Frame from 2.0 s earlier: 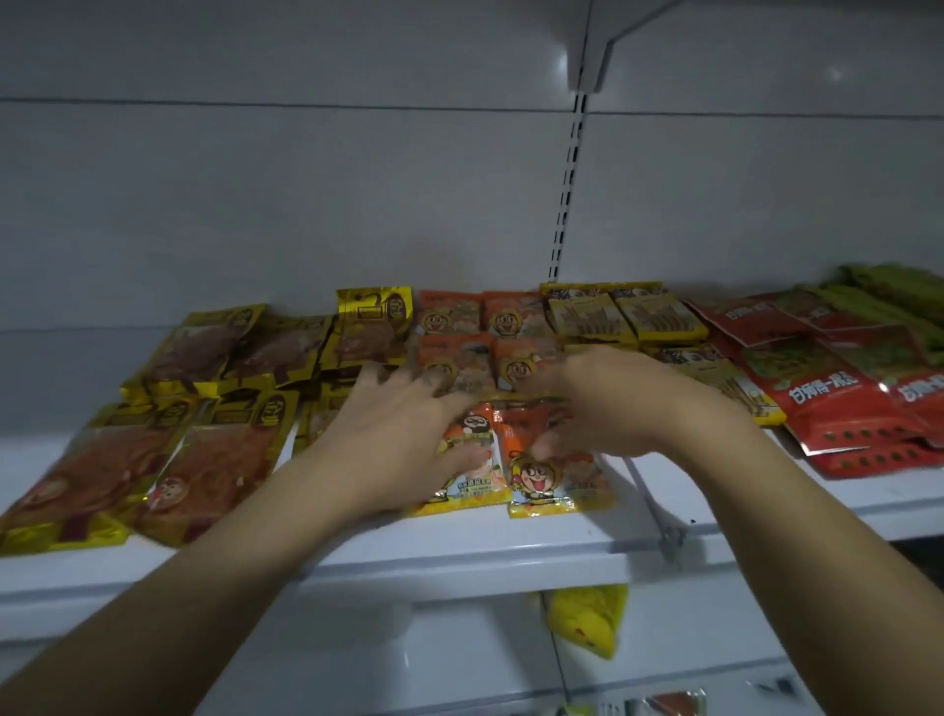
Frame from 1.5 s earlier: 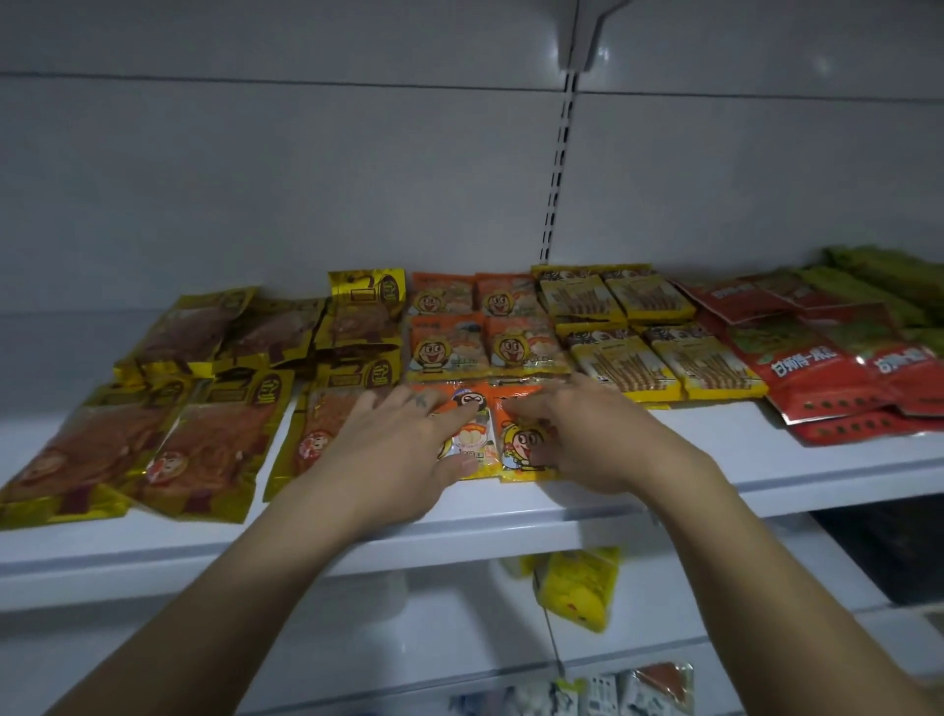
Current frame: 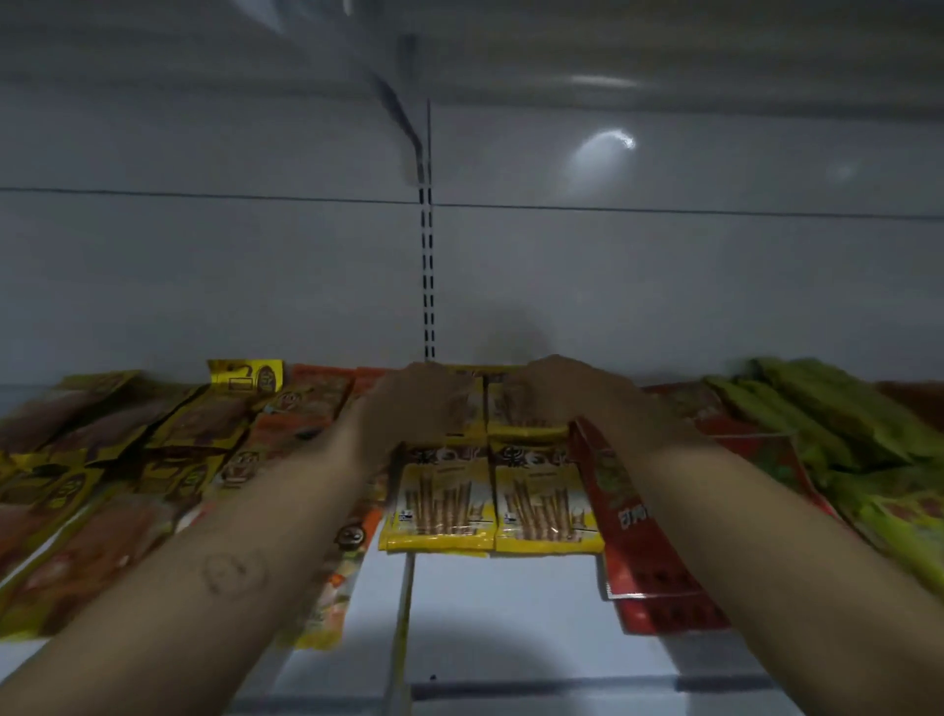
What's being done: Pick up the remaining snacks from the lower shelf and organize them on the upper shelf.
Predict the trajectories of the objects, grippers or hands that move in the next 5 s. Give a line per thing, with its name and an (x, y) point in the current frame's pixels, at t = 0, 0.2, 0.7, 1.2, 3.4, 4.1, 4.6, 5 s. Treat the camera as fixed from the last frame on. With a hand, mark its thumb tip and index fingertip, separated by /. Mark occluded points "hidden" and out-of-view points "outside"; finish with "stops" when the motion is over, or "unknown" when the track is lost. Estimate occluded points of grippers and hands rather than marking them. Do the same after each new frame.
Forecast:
red snack pouch: (690, 402) (690, 402) (690, 402) (690, 402) (674, 415) (693, 411) (765, 424) (765, 424)
red snack pouch: (774, 475) (774, 475) (774, 475) (774, 475) (774, 475) (774, 475) (749, 517) (753, 526)
left hand: (471, 415)/(458, 405) (471, 405)/(457, 410) (493, 484)/(496, 424) (459, 542)/(488, 478) (642, 424)/(648, 384) (656, 412)/(660, 375) (741, 616)/(713, 488) (750, 602)/(722, 492)
right hand: (505, 409)/(505, 385) (496, 414)/(506, 393) (508, 478)/(501, 418) (531, 547)/(514, 488) (691, 427)/(680, 409) (700, 407)/(681, 387) (814, 632)/(730, 490) (823, 649)/(749, 489)

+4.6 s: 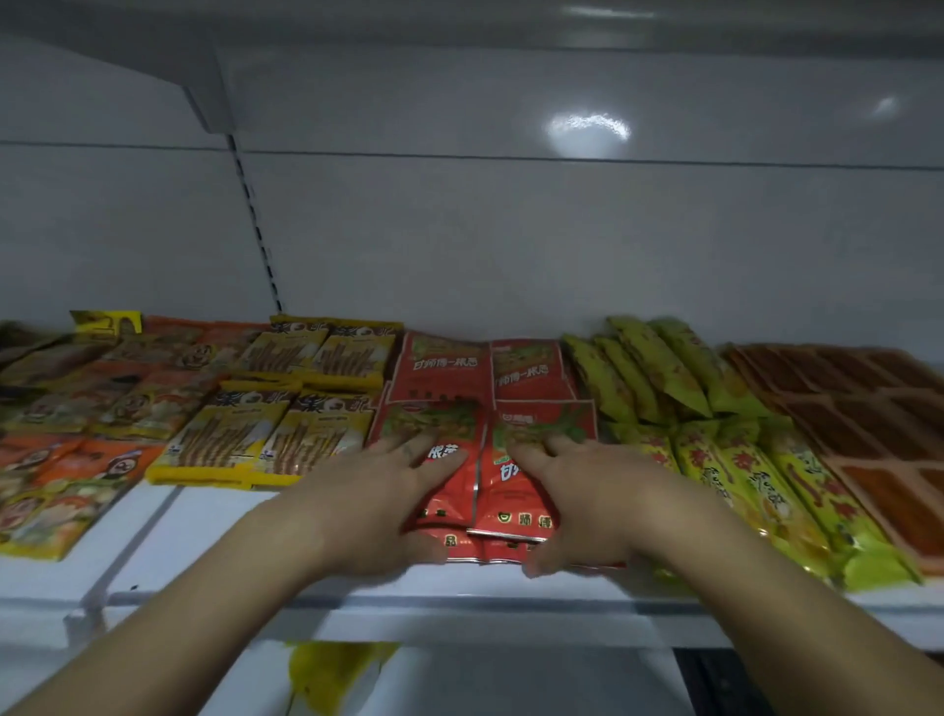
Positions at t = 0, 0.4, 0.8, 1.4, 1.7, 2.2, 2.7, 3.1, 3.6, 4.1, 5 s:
red snack pouch: (531, 466) (528, 475) (545, 485) stops
left hand: (455, 552)/(472, 434) (466, 540)/(471, 437) (485, 395)/(481, 339) (484, 403)/(481, 356) (485, 408)/(482, 358) (481, 407)/(480, 359) (482, 400)/(475, 356) (481, 407)/(474, 356) (479, 404)/(472, 356) (468, 398)/(469, 353) (467, 408)/(463, 357)
right hand: (520, 569)/(500, 438) (502, 582)/(496, 435) (525, 363)/(546, 358) (534, 366)/(545, 349) (517, 367)/(548, 351) (542, 353)/(558, 339) (540, 362)/(551, 353) (550, 361)/(552, 350) (556, 362)/(561, 356) (495, 391)/(505, 375) (509, 404)/(508, 370)

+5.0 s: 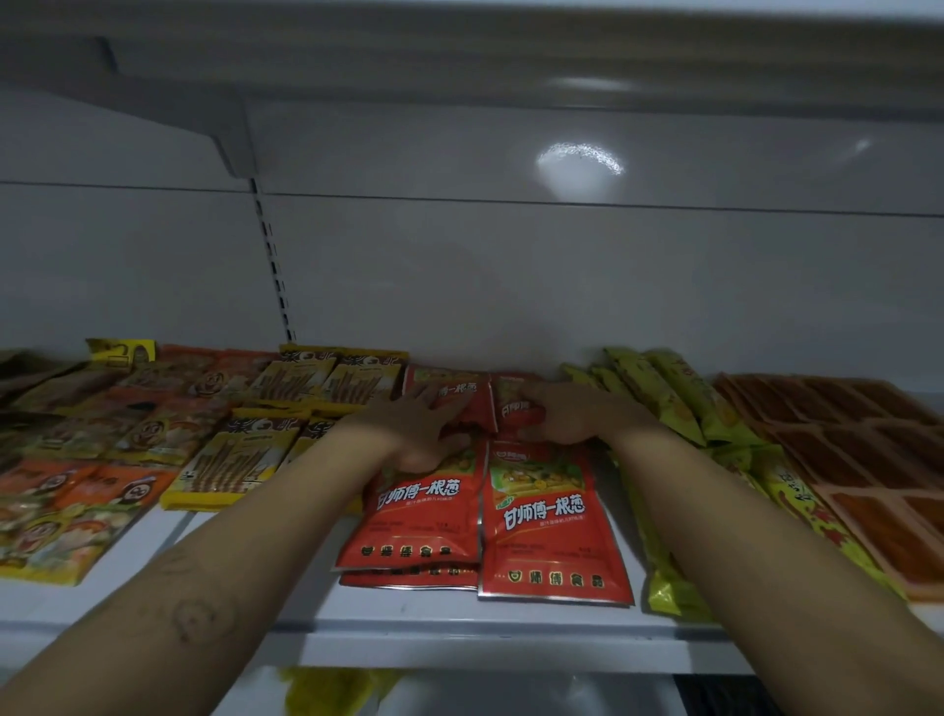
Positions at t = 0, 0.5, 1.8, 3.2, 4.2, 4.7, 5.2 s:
left hand: (471, 435)/(466, 386) (472, 542)/(470, 462) (621, 459)/(610, 392) (696, 434)/(669, 373) (820, 622)/(769, 506) (785, 593)/(747, 525) (821, 626)/(767, 488)
right hand: (510, 431)/(509, 398) (502, 557)/(492, 472) (706, 444)/(695, 384) (712, 414)/(688, 389) (826, 610)/(744, 488) (837, 624)/(767, 513) (797, 565)/(744, 481)

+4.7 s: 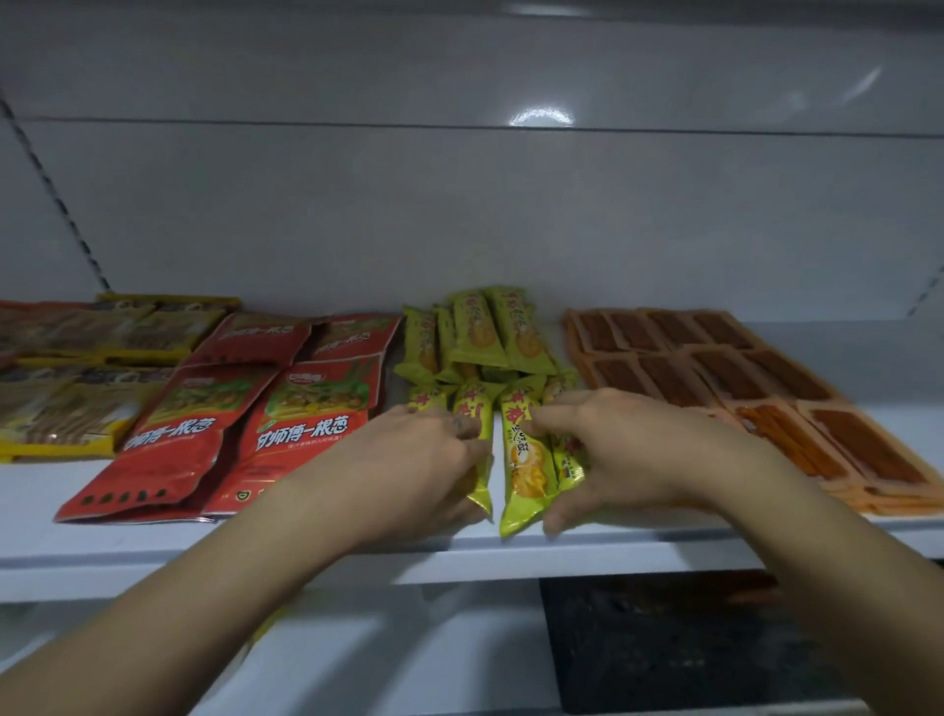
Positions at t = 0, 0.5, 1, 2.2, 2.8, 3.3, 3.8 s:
left hand: (499, 503)/(498, 444) (494, 527)/(501, 405) (449, 546)/(480, 416) (492, 343)/(480, 303) (522, 344)/(513, 285) unknown
right hand: (537, 528)/(517, 431) (514, 476)/(503, 402) (544, 496)/(499, 404) (493, 332)/(493, 318) (569, 334)/(571, 276) (727, 335)/(724, 308) (673, 337)/(647, 319)

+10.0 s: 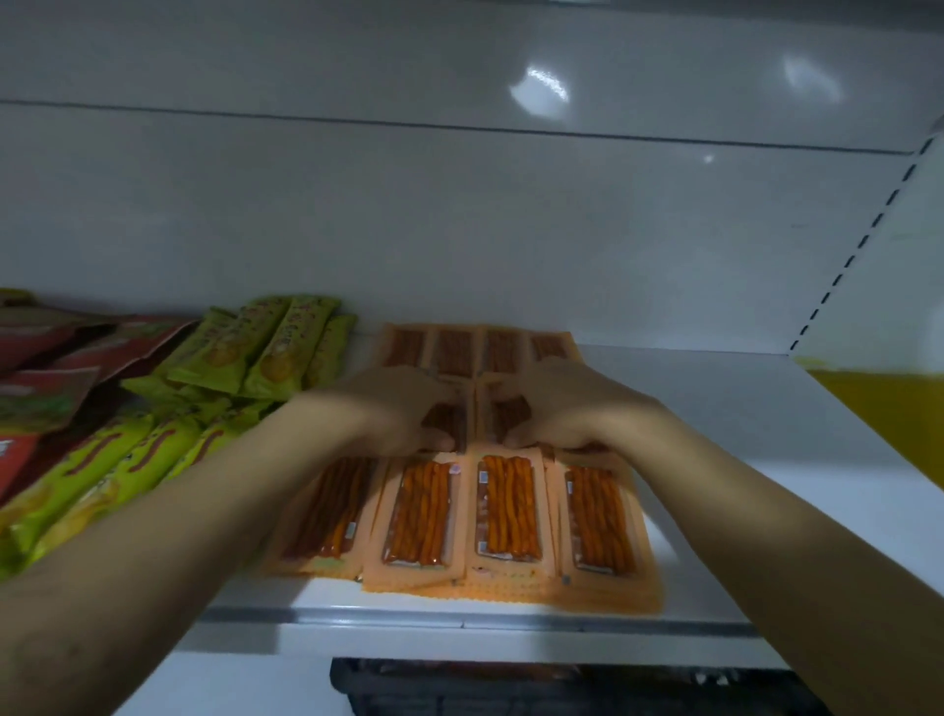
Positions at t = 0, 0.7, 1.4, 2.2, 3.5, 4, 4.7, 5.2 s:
left hand: (457, 443)/(463, 391) (452, 428)/(471, 383) (449, 585)/(469, 492) (369, 591)/(371, 465) (444, 617)/(465, 516) (532, 580)/(566, 509) (547, 586)/(560, 500) (501, 560)/(496, 477)
right hand: (499, 440)/(485, 402) (487, 433)/(474, 393) (465, 590)/(467, 474) (426, 590)/(438, 461) (526, 583)/(552, 489) (593, 581)/(562, 510) (596, 581)/(562, 510) (565, 574)/(550, 498)

